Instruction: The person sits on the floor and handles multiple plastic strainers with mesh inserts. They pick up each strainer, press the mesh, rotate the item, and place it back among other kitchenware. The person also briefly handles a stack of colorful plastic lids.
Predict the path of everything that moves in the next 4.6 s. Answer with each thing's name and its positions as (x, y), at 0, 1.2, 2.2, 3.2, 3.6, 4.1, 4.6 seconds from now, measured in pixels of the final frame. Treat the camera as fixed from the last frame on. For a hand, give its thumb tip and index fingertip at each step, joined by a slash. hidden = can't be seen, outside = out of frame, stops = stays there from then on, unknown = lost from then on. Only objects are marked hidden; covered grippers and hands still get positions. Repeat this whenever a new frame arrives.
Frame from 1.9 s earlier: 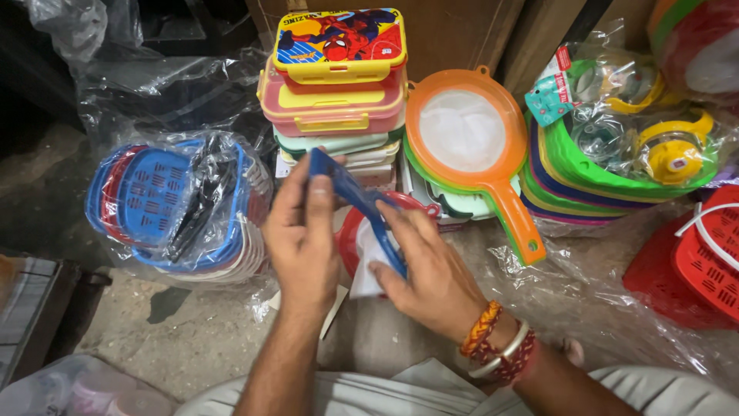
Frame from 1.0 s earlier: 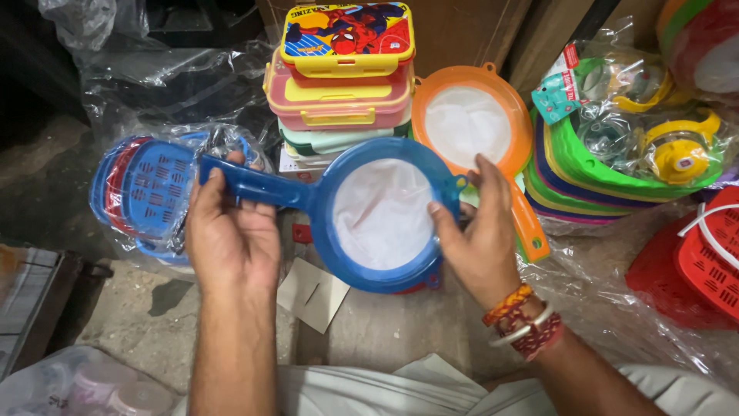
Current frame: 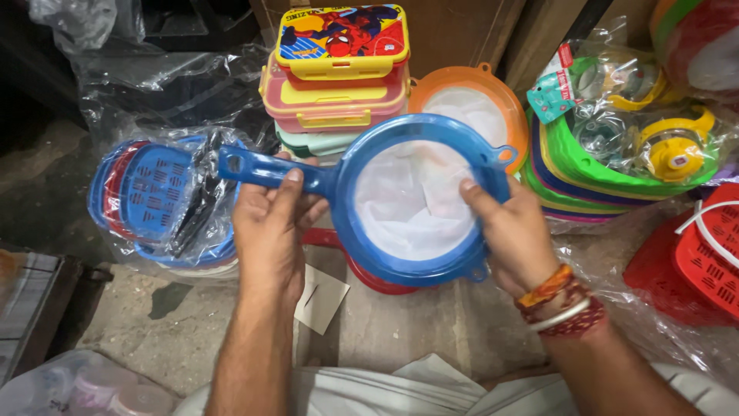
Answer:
blue plastic strainer with white mesh: (418, 200) (407, 191) (379, 207) (386, 186) (385, 182) (391, 186) (395, 186)
left hand: (298, 174)/(291, 158) (346, 194)/(364, 198) (315, 176)/(327, 192) (337, 185)/(344, 182) (338, 188)/(342, 177) (340, 187)/(348, 180) (344, 184)/(351, 178)
right hand: (465, 184)/(460, 173) (412, 248)/(404, 204) (398, 270)/(373, 234) (417, 255)/(398, 215) (410, 255)/(393, 218) (409, 260)/(391, 224) (406, 260)/(389, 224)

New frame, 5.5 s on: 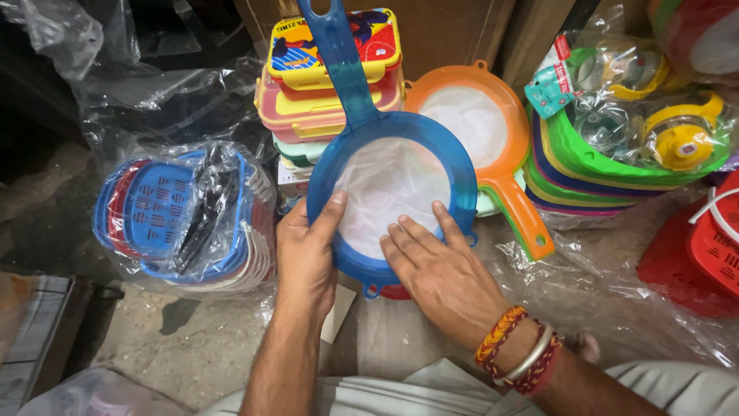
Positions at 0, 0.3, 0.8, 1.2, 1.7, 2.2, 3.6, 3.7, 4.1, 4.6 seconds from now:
left hand: (341, 198)/(347, 190) (344, 198)/(350, 190) (351, 199)/(357, 194) (353, 200)/(359, 194) (356, 202)/(360, 193) (356, 201)/(360, 192) (360, 216)/(357, 206) (357, 214)/(356, 204) (357, 207)/(359, 204) (351, 206)/(353, 203)
right hand: (407, 274)/(388, 236) (408, 273)/(390, 236) (410, 274)/(393, 234) (410, 274)/(393, 235) (410, 276)/(392, 236) (410, 278)/(393, 236) (427, 247)/(409, 209) (428, 248)/(409, 211) (427, 255)/(408, 215) (428, 258)/(413, 222)

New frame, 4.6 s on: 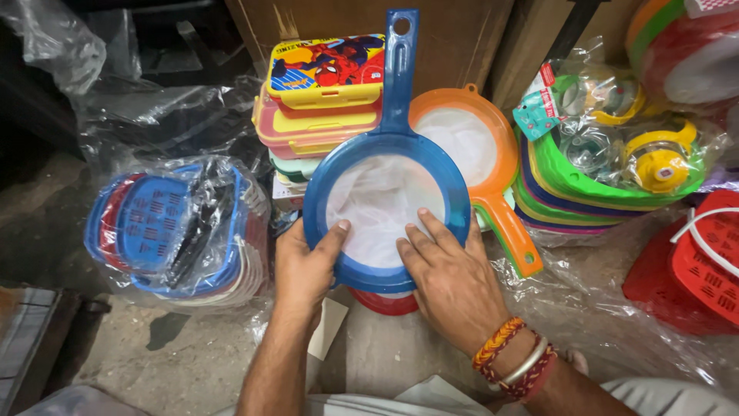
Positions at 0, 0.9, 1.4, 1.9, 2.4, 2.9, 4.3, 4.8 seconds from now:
blue plastic strainer with white mesh: (386, 210) (385, 214) (386, 213) (385, 215) (374, 211) (379, 198) (386, 226) (385, 228)
left hand: (344, 225)/(346, 222) (343, 226)/(345, 223) (343, 226)/(346, 223) (343, 226)/(345, 224) (334, 224)/(339, 219) (291, 210)/(324, 195) (342, 235)/(340, 229) (337, 229)/(331, 227)

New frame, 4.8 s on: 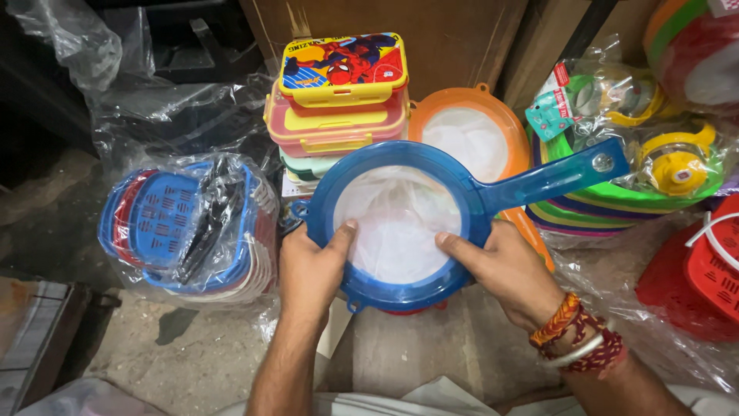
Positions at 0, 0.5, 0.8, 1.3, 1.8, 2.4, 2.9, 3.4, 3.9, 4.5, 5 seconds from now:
blue plastic strainer with white mesh: (398, 225) (410, 221) (411, 222) (414, 229) (411, 231) (413, 233) (413, 233) (403, 244) (402, 246) (403, 244) (397, 248)
left hand: (351, 225)/(344, 224) (307, 198)/(342, 201) (256, 212)/(320, 203) (277, 214)/(331, 211) (278, 215)/(334, 210) (284, 218)/(327, 213) (295, 223)/(330, 218) (300, 204)/(337, 198) (337, 216)/(344, 195) (348, 224)/(314, 201) (387, 219)/(383, 203)
right hand: (441, 239)/(439, 247) (462, 218)/(449, 205) (465, 217)/(451, 209) (464, 220)/(449, 221) (466, 219)/(449, 223) (465, 218)/(451, 225) (464, 220)/(450, 222) (452, 229)/(437, 230) (446, 234)/(435, 230) (446, 238)/(440, 229) (438, 239)/(430, 233)

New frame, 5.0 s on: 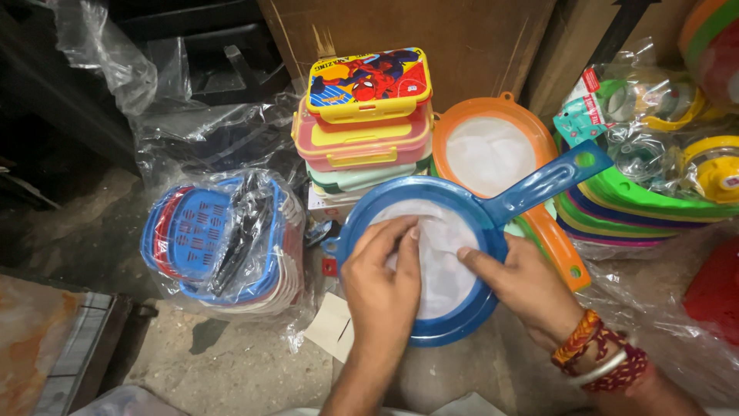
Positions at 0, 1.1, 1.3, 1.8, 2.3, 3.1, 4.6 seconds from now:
blue plastic strainer with white mesh: (421, 260) (407, 265) (410, 284) (424, 286) (420, 286) (412, 269) (413, 232)
left hand: (412, 232)/(408, 216) (422, 229)/(395, 189) (419, 229)/(382, 188) (388, 220)/(384, 197) (374, 217)/(374, 205) (360, 220)/(353, 201) (342, 234)/(358, 226)
right hand: (463, 252)/(455, 245) (450, 260)/(441, 253) (444, 267)/(435, 264) (457, 265)/(448, 258) (459, 265)/(452, 261) (461, 250)/(451, 253) (483, 259)/(480, 198)

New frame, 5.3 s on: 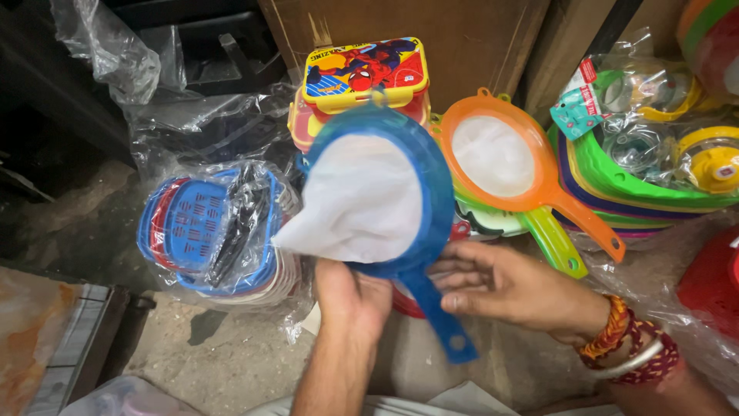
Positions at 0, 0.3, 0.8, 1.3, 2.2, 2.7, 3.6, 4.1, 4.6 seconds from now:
blue plastic strainer with white mesh: (372, 194) (413, 157) (509, 126) (512, 125) (518, 133) (506, 130) (505, 144) stops
red plastic strainer with white mesh: (418, 275) (418, 275) (418, 275) (418, 275) (418, 275) (418, 275) (415, 271) (446, 240) (453, 257)
left hand: (332, 223)/(351, 201) (364, 212)/(386, 192) (396, 227)/(413, 220) (373, 229)/(380, 228) (377, 233)/(383, 235) (376, 236)/(381, 239) (384, 247)/(388, 250) (382, 233)/(366, 227) (431, 249)/(432, 239)
right hand: (445, 297)/(420, 259) (460, 266)/(441, 247) (532, 203)/(547, 160) (512, 208)/(542, 163) (524, 217)/(545, 173) (513, 202)/(527, 180) (459, 269)/(465, 257) (484, 225)/(489, 208) (490, 219)/(491, 203)

